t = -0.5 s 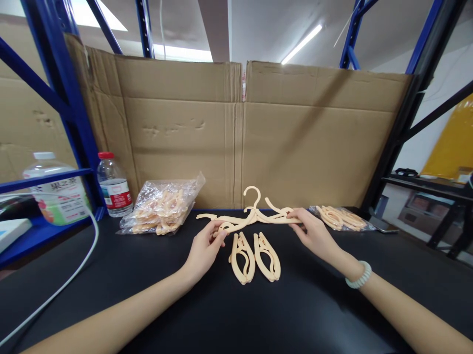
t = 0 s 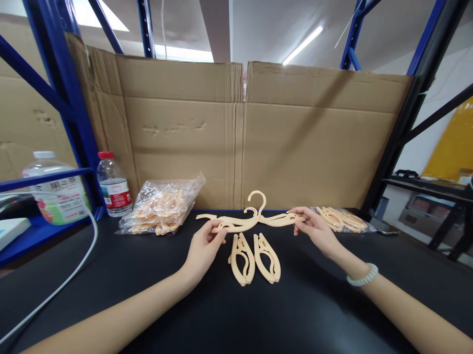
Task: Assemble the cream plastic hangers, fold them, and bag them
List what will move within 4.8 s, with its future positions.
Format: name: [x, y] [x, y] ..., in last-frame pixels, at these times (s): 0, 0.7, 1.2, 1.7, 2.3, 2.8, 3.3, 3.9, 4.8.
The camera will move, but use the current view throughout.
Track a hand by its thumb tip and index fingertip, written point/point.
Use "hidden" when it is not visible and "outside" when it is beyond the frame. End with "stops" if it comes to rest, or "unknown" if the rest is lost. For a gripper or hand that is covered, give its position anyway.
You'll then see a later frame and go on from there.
cream folding plastic hanger: [257, 218] [264, 262] [261, 261] [260, 264] [264, 273] [282, 257] [285, 248] [279, 248] [274, 247]
left hand: [228, 228]/[226, 225] [248, 241]/[247, 229] [253, 248]/[252, 231] [254, 246]/[256, 240] [260, 257]/[259, 248] [259, 273]/[269, 258] [261, 312]/[272, 276] [256, 304]/[268, 263] [224, 232]/[226, 232]
right hand: [294, 220]/[290, 214] [275, 254]/[269, 257] [273, 262]/[258, 249] [273, 263]/[261, 237] [274, 261]/[259, 258] [284, 241]/[276, 239] [282, 246]/[279, 239] [283, 277]/[271, 247] [291, 228]/[287, 214]

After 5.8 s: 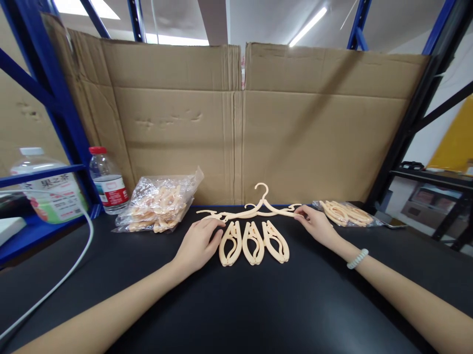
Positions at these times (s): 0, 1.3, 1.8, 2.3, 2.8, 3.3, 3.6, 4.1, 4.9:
cream folding plastic hanger: [263, 205] [254, 209] [249, 213] [252, 216] [249, 211] [251, 212] [250, 211] [261, 228] [263, 254]
left hand: [222, 230]/[226, 229] [212, 233]/[217, 208] [225, 232]/[229, 221] [227, 234]/[232, 224] [226, 232]/[231, 224] [226, 233]/[232, 225] [226, 232]/[232, 224] [227, 220]/[218, 218] [247, 239]/[241, 232]
right hand: [295, 214]/[295, 216] [293, 221]/[288, 221] [291, 226]/[285, 224] [311, 221]/[295, 218] [300, 221]/[284, 216] [304, 214]/[287, 213] [299, 219]/[291, 214] [300, 213]/[295, 208] [277, 266]/[260, 248]

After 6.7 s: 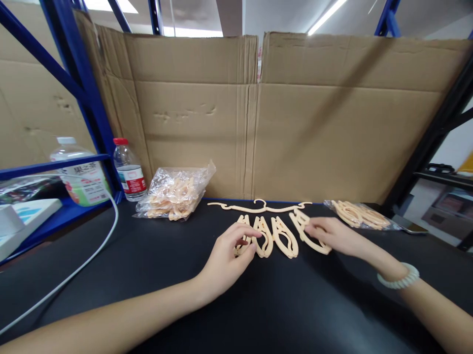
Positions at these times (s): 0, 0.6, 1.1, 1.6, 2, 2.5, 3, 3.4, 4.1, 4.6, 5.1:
cream folding plastic hanger: [310, 233] [305, 241] stops
cream folding plastic hanger: [263, 208] [263, 208] [263, 208] [263, 208] [267, 210] [281, 190] [287, 184] [261, 214] stops
left hand: [254, 244]/[262, 238] [253, 249]/[266, 248] [249, 242]/[259, 240] [250, 244]/[262, 242] [250, 243]/[262, 244] [250, 243]/[262, 245] [233, 228]/[228, 211] [240, 232]/[245, 221] [238, 237]/[242, 226] stops
right hand: [304, 225]/[314, 234] [302, 240]/[303, 235] [303, 216]/[296, 211] [304, 215]/[292, 204] [300, 213]/[298, 214] [315, 206]/[315, 208] [326, 210]/[330, 211] [309, 226]/[312, 230] [310, 221]/[308, 223] [319, 222]/[305, 222] [309, 220]/[300, 217]

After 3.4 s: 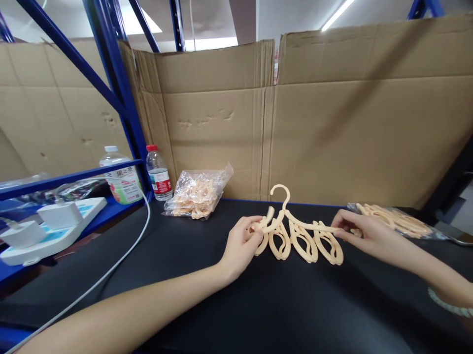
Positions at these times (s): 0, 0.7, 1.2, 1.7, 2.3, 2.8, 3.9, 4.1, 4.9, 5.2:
cream folding plastic hanger: [284, 214] [283, 217] [280, 215] [282, 214] [294, 235] [293, 252] [296, 252] [296, 252] [294, 248] [293, 253]
left hand: [260, 232]/[264, 221] [258, 236]/[261, 226] [258, 236]/[261, 226] [259, 234]/[260, 225] [258, 222]/[247, 214] [267, 229]/[258, 215] [281, 247]/[275, 208] [281, 247]/[274, 207] [280, 240]/[278, 223] [284, 244]/[285, 233]
right hand: [332, 229]/[336, 233] [334, 224]/[330, 226] [343, 226]/[327, 224] [332, 222]/[322, 219] [332, 215]/[323, 212] [317, 232]/[321, 224] [308, 269]/[287, 241] [308, 268]/[287, 241] [312, 272]/[289, 252] [309, 277]/[286, 255]

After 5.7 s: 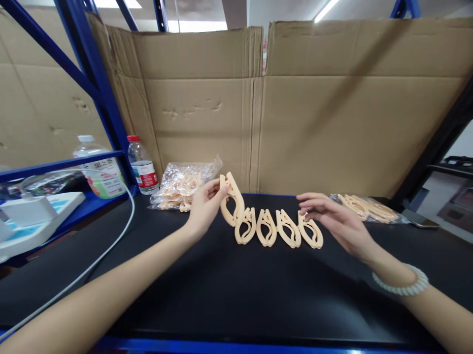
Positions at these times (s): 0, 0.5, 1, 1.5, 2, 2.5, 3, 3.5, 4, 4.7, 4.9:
cream folding plastic hanger: [288, 229] [288, 229] [284, 228] [284, 228] [286, 221] [282, 205] stops
cream folding plastic hanger: [310, 230] [310, 230] [307, 226] [308, 226] [308, 222] [299, 205] stops
cream folding plastic hanger: [231, 200] [227, 224] [225, 223] [225, 224] [227, 216] [236, 202] stops
cream folding plastic hanger: [245, 226] [245, 226] [245, 225] [244, 226] [247, 218] [253, 202] stops
cream folding plastic hanger: [266, 228] [266, 228] [266, 228] [265, 228] [265, 219] [264, 204] stops
clear plastic bag: [191, 177] [191, 177] [191, 177] [191, 177] [191, 177] [191, 177] [191, 177] [189, 180] [287, 223] [284, 250] [284, 253]
left hand: [232, 189]/[232, 184] [228, 209]/[228, 207] [265, 258]/[260, 227] [276, 275]/[265, 236] [272, 256]/[264, 226] [276, 229]/[267, 209] [266, 222]/[265, 199] [214, 192]/[208, 169] [256, 244]/[264, 258] [250, 218]/[248, 216] [252, 219]/[249, 211]
right hand: [319, 217]/[302, 210] [320, 202]/[312, 203] [284, 263]/[274, 232] [278, 269]/[274, 235] [272, 258]/[271, 224] [268, 229]/[271, 206] [274, 221]/[272, 206] [283, 220]/[279, 212] [301, 207]/[296, 208] [289, 214]/[284, 212] [289, 215]/[285, 206]

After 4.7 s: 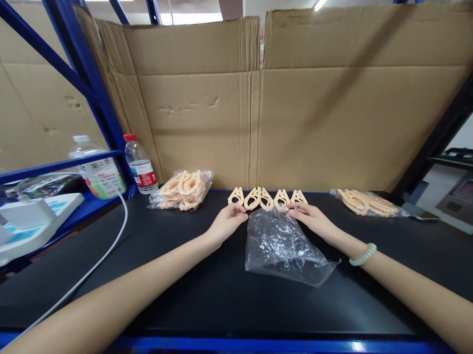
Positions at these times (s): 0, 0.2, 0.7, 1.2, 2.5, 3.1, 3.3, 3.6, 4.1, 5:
cream folding plastic hanger: [299, 200] [299, 200] [299, 200] [299, 200] [300, 202] [304, 204] [303, 205] [301, 207] [304, 206] [335, 184]
clear plastic bag: [285, 246] [285, 249] [277, 248] [276, 255] [275, 241] [277, 242] [277, 241] [279, 242] [276, 237] [279, 229]
left hand: [250, 215]/[248, 213] [252, 216]/[249, 208] [251, 215]/[247, 206] [252, 212]/[248, 204] [271, 253]/[279, 232] [268, 251]/[281, 234] [269, 250]/[282, 233] [267, 248]/[280, 235] [266, 248]/[276, 250] [266, 249]/[279, 254]
right hand: [289, 210]/[284, 208] [289, 211]/[285, 202] [291, 214]/[287, 205] [291, 209]/[288, 214] [304, 212]/[294, 202] [319, 209]/[296, 199] [326, 211]/[296, 199] [315, 209]/[298, 201] [320, 203]/[316, 207] [364, 174]/[365, 173]

